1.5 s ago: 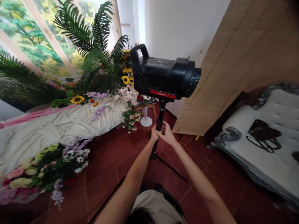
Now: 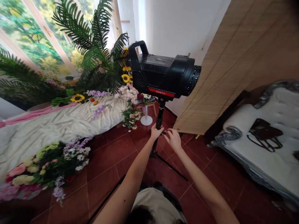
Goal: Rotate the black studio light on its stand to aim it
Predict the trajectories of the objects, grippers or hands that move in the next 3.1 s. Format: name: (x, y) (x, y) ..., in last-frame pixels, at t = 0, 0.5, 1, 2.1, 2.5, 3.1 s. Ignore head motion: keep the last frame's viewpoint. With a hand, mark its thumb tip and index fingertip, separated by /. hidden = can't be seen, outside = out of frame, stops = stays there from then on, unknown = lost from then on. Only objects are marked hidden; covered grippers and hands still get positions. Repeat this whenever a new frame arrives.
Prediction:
black ZHEYU studio light on stand: (164, 76) (163, 76) (163, 75) (158, 73) (162, 72) hidden
left hand: (163, 128)/(162, 127) (163, 128)/(162, 127) (164, 128)/(162, 127) (166, 129)/(163, 127) (156, 159)/(156, 162) outside
right hand: (165, 135)/(166, 132) (165, 132)/(165, 136) (165, 133)/(165, 133) (169, 135)/(168, 136) (169, 137)/(169, 137) outside/(99, 221)

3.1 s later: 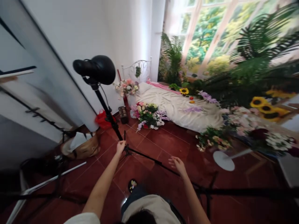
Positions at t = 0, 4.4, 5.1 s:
black dome reflector lamp on stand: (97, 70) (102, 71) (85, 36)
right hand: (172, 158)/(172, 158) (103, 121)/(107, 123) (90, 101)/(96, 105)

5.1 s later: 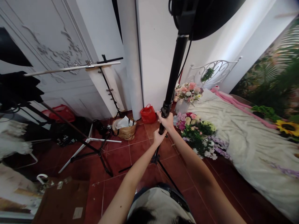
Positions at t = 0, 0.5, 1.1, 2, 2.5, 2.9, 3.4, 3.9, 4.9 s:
black dome reflector lamp on stand: (203, 16) (217, 9) (217, 10) (218, 10) (216, 9) (216, 10) (213, 11) (213, 14) (213, 16)
right hand: (157, 112)/(160, 118) (169, 134)/(169, 129) (165, 142)/(165, 137) (165, 139)/(166, 132) (166, 134)/(163, 132) (168, 134)/(166, 138) (167, 133)/(168, 140) unknown

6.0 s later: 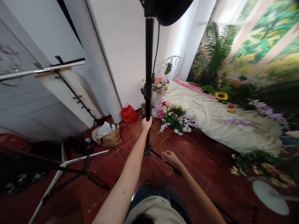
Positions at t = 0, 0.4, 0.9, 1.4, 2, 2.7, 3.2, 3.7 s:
black dome reflector lamp on stand: (167, 11) outside hidden hidden hidden hidden hidden hidden
left hand: (152, 117)/(151, 120) (156, 116)/(152, 117) (214, 166)/(211, 164) outside unknown
right hand: (163, 152)/(165, 156) (218, 179)/(217, 185) outside outside outside outside outside unknown

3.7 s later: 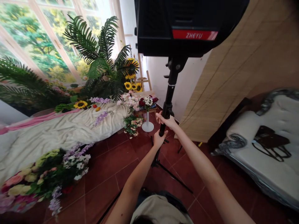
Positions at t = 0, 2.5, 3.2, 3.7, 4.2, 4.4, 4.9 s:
black ZHEYU studio light on stand: (187, 24) (177, 20) (176, 20) (173, 27) (170, 35) (168, 28) hidden
left hand: (167, 132)/(165, 133) (167, 132)/(165, 134) (168, 132)/(166, 134) (169, 132)/(166, 135) (165, 159)/(165, 159) (155, 200)/(156, 201) outside
right hand: (157, 114)/(158, 118) (170, 140)/(169, 144) (169, 138)/(169, 147) (172, 139)/(171, 150) (174, 140)/(173, 150) (173, 142)/(174, 152) unknown

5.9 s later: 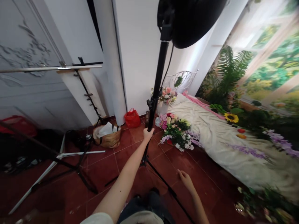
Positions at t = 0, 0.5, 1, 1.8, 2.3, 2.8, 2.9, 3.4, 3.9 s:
black dome reflector lamp on stand: (191, 20) (190, 23) (185, 27) (185, 31) (184, 31) (184, 32) (183, 33) (183, 33) (182, 37)
right hand: (178, 170)/(178, 176) (156, 134)/(153, 132) (156, 135)/(151, 131) (157, 138)/(154, 130) unknown

